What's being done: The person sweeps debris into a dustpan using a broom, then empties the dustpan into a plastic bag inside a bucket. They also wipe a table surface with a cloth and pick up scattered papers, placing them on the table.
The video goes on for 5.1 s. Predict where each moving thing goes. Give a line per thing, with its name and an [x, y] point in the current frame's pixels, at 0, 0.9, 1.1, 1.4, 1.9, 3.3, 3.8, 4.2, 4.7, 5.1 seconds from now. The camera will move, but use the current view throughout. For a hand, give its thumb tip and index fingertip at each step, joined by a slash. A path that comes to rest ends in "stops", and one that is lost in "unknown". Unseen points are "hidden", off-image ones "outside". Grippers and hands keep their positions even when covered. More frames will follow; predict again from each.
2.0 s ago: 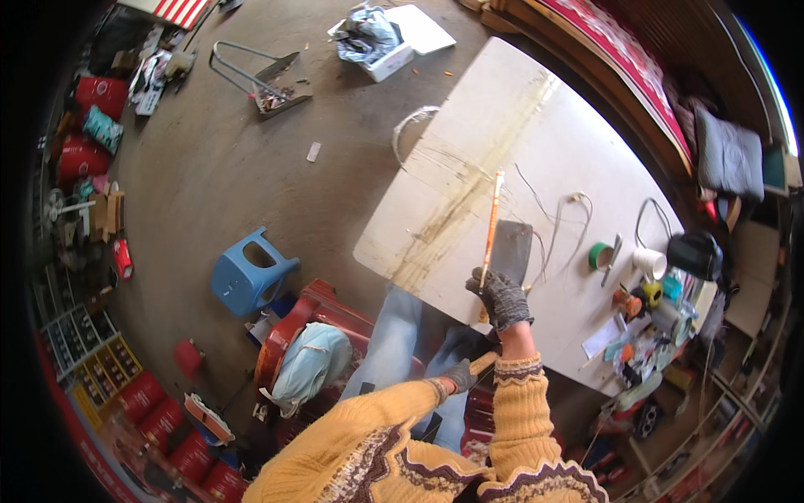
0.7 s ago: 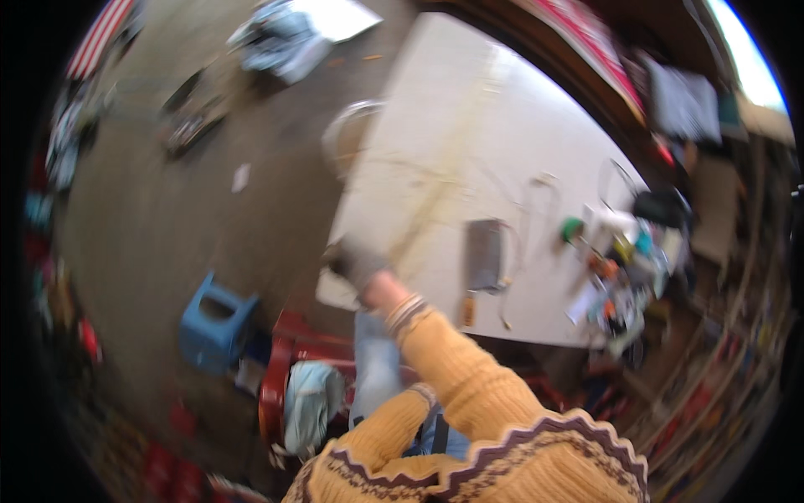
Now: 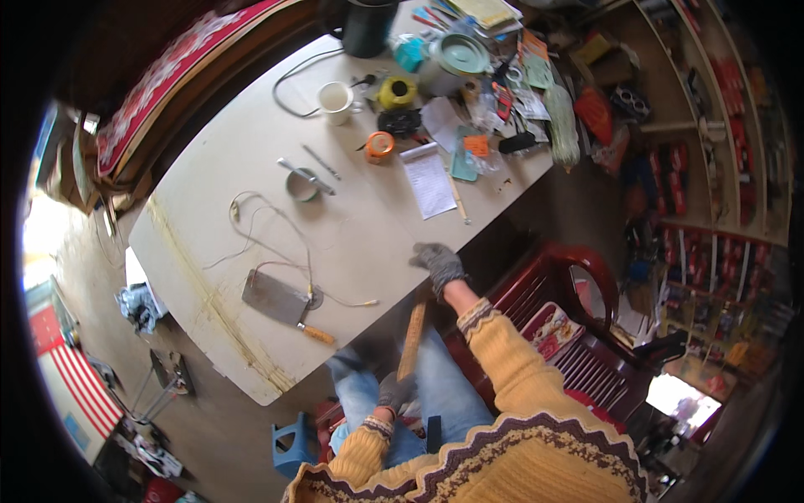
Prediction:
straw broom: [416, 321] [422, 319] [422, 320] [423, 319] [423, 321] [440, 318] stops
clear plastic bag: [481, 116] [494, 130] [489, 124] [472, 151] [458, 172] [458, 184] [433, 204] [427, 207] [403, 235] [454, 263]
small orange packet: [476, 145] [476, 145] [473, 144] [454, 167] [414, 179] stops
small blue wrapper: hidden hidden hidden [476, 177] [461, 197] [461, 197] [431, 234] [419, 239] [434, 200] [399, 164]
left hand: [414, 375]/[413, 380] [425, 383]/[424, 389] [424, 385]/[421, 391] [425, 383]/[424, 389] [427, 381]/[425, 385] [450, 332]/[445, 329] [398, 240]/[390, 240] [404, 243]/[402, 243] [372, 261]/[371, 264] [410, 275]/[410, 269]
right hand: [419, 249]/[416, 247] [454, 161]/[478, 145] [459, 168]/[470, 165] [458, 208]/[463, 202] [457, 215]/[477, 201] [438, 235]/[442, 228] [431, 250]/[433, 239] [417, 249]/[420, 239] [421, 202]/[422, 198] [422, 270]/[420, 247]

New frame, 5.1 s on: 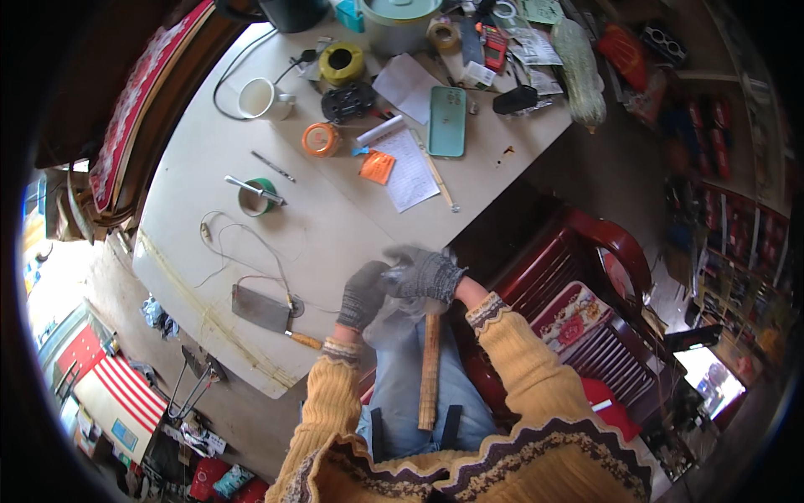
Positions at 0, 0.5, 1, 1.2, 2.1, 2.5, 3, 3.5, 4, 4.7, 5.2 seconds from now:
clear plastic bag: [402, 302] [577, 163] [512, 157] [518, 155] [510, 155] [507, 163] [495, 231] [486, 242] [493, 224] [511, 150] [503, 151]
left hand: [388, 280]/[388, 273] [375, 261]/[362, 257] [375, 260]/[357, 261] [376, 262]/[357, 261] [375, 261]/[356, 256] [376, 260]/[356, 255] [437, 257]/[430, 250] [473, 245]/[476, 235] [488, 248]/[476, 224] [392, 236]/[371, 231] [401, 238]/[374, 230]
right hand: [394, 281]/[393, 250] [571, 168]/[576, 179] [515, 144]/[519, 140] [511, 154]/[514, 143] [503, 156]/[503, 148] [498, 166]/[498, 161] [502, 218]/[491, 205] [491, 238]/[494, 221] [500, 219]/[502, 205] [514, 143]/[519, 142] [502, 161]/[506, 150]

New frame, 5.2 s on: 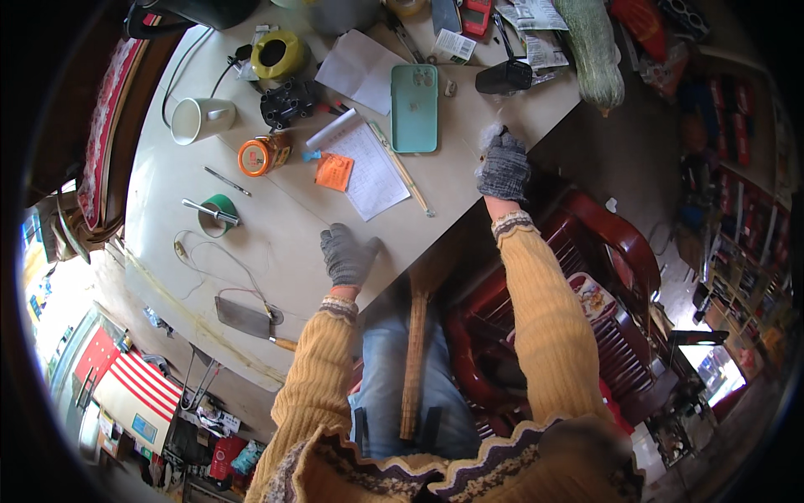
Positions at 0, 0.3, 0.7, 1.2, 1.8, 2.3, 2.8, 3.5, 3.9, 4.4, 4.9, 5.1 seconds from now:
straw broom: [418, 314] [418, 314] [418, 314] [418, 314] [418, 314] [418, 314] [418, 314] [418, 314] [418, 314] [418, 314] [418, 314] [423, 332]
clear plastic bag: [494, 136] [483, 146] [477, 160] [535, 151] [499, 126] [496, 118] [490, 124] [469, 146] [462, 183] [530, 222] [406, 311] [356, 330]
left hand: [375, 242]/[345, 234] [374, 241]/[344, 231] [371, 239]/[345, 232] [374, 242]/[345, 229] [374, 242]/[345, 230] [374, 243]/[346, 231] [374, 243]/[348, 232] [374, 241]/[349, 232] [367, 244]/[351, 233] [405, 299]/[401, 293] [396, 326]/[401, 322] [353, 337]/[355, 340]
right hand: [492, 148]/[498, 134] [483, 158]/[488, 138] [476, 164]/[479, 148] [529, 143]/[527, 141] [509, 137]/[512, 132] [498, 124]/[510, 126] [502, 130]/[511, 128] [484, 149]/[489, 146] [473, 180]/[480, 170] [524, 230]/[520, 214] [408, 315]/[403, 306] [399, 356]/[401, 334]

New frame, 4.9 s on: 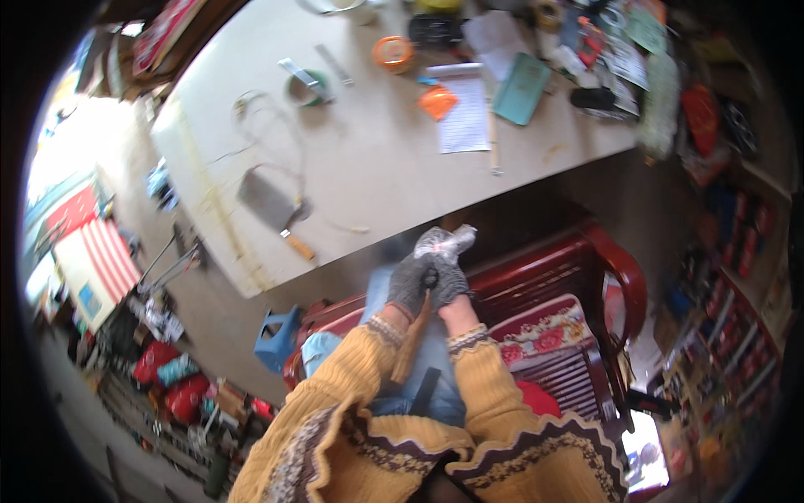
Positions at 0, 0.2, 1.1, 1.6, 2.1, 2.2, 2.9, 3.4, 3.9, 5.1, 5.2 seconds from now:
straw broom: [416, 329] [426, 289] [416, 272] [305, 304] [304, 300] [300, 298] [275, 310] [263, 343] [246, 316] [172, 314] [174, 316]
clear plastic bag: [443, 244] [387, 246] [223, 310] [199, 318] [206, 244] [215, 222] [227, 195] [227, 195] [227, 195] hidden hidden
left hand: [427, 256]/[431, 256] [373, 258]/[374, 261] [233, 316]/[234, 318] [211, 324]/[211, 324] [213, 249]/[221, 250] [218, 224]/[227, 224] [225, 264]/[228, 257] [211, 328]/[212, 322] [204, 334]/[204, 330] [151, 269]/[152, 267] [152, 268]/[159, 269]
right hand: [432, 257]/[429, 249] [409, 293]/[416, 275] [438, 322]/[443, 326] [338, 339]/[344, 342] [319, 342]/[329, 342] [308, 340]/[319, 339] [272, 340]/[286, 337] [264, 384]/[281, 379] [257, 329]/[266, 323] [185, 334]/[188, 333] [185, 343]/[191, 339]

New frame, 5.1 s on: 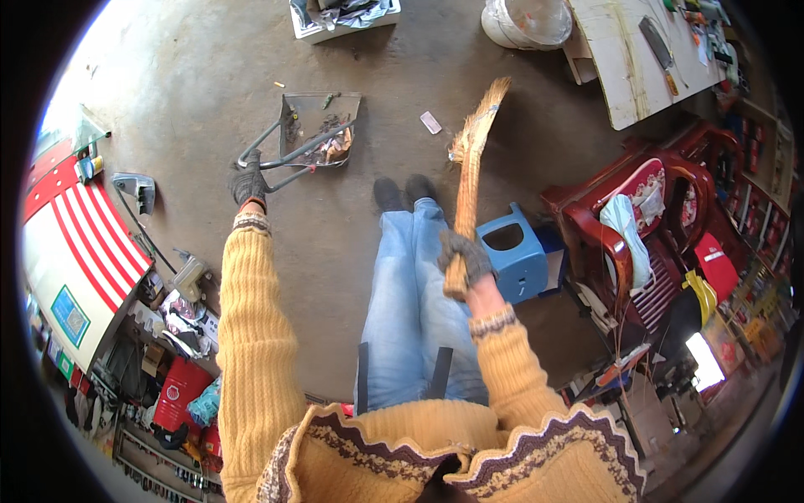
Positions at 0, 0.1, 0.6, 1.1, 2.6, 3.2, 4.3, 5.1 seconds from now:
straw broom: [471, 170] [485, 172] [468, 126] [495, 158] [425, 168] [404, 147] [404, 137] [344, 221]
long-handled metal dustpan: [318, 131] [317, 130] [323, 149] [316, 149] [302, 177] [307, 254] [314, 274] [316, 281]
left hand: [257, 149]/[243, 158] [258, 150]/[263, 161] [281, 182]/[279, 197] [289, 168]/[285, 192] [276, 218]/[276, 233] [302, 296]/[310, 309] [319, 303]/[328, 311] [319, 313]/[331, 320]
right hand: [452, 242]/[449, 241] [460, 263]/[462, 253] [457, 216]/[470, 195] [476, 263]/[493, 239] [478, 299]/[491, 247] [447, 204]/[454, 207] [461, 232]/[471, 229] [459, 285]/[465, 266]

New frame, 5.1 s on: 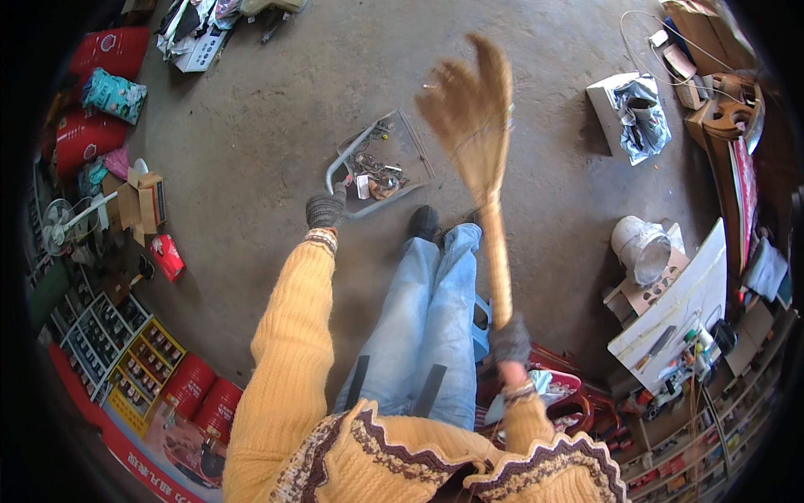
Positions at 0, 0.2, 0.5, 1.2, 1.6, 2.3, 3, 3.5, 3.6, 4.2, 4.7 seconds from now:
straw broom: [486, 182] [527, 114] [472, 123] [505, 153] [522, 240] [622, 164] [676, 178] [710, 154] [703, 159] [736, 215] [741, 224]
long-handled metal dustpan: [379, 163] [375, 166] [377, 168] [383, 167] [383, 167] [505, 126] [559, 99] [582, 100] [582, 107] [582, 107] hidden
white foam box with gray bags: [631, 117] [631, 117] [631, 117] [631, 117] [631, 117] [631, 82] [589, 6] stops
white foam lid: [680, 144] [680, 144] [680, 144] [680, 144] [680, 144] [669, 117] [607, 65] stops
left hand: [342, 183]/[332, 200] [340, 187]/[331, 208] [346, 187]/[337, 209] [328, 188]/[322, 206] [325, 188]/[321, 195] [399, 139]/[391, 142] [530, 86]/[506, 101] [544, 75]/[526, 77] [542, 80]/[526, 81] [669, 119]/[662, 112] [711, 102]/[703, 95]
right hand: [492, 322]/[509, 317] [527, 239]/[539, 239] [501, 251]/[510, 242] [483, 261]/[490, 258] [462, 334]/[463, 329] [574, 214]/[573, 213] [670, 283]/[654, 270] [696, 178]/[688, 179] [688, 187]/[679, 189] [733, 250]/[729, 241] [746, 220]/[738, 222]

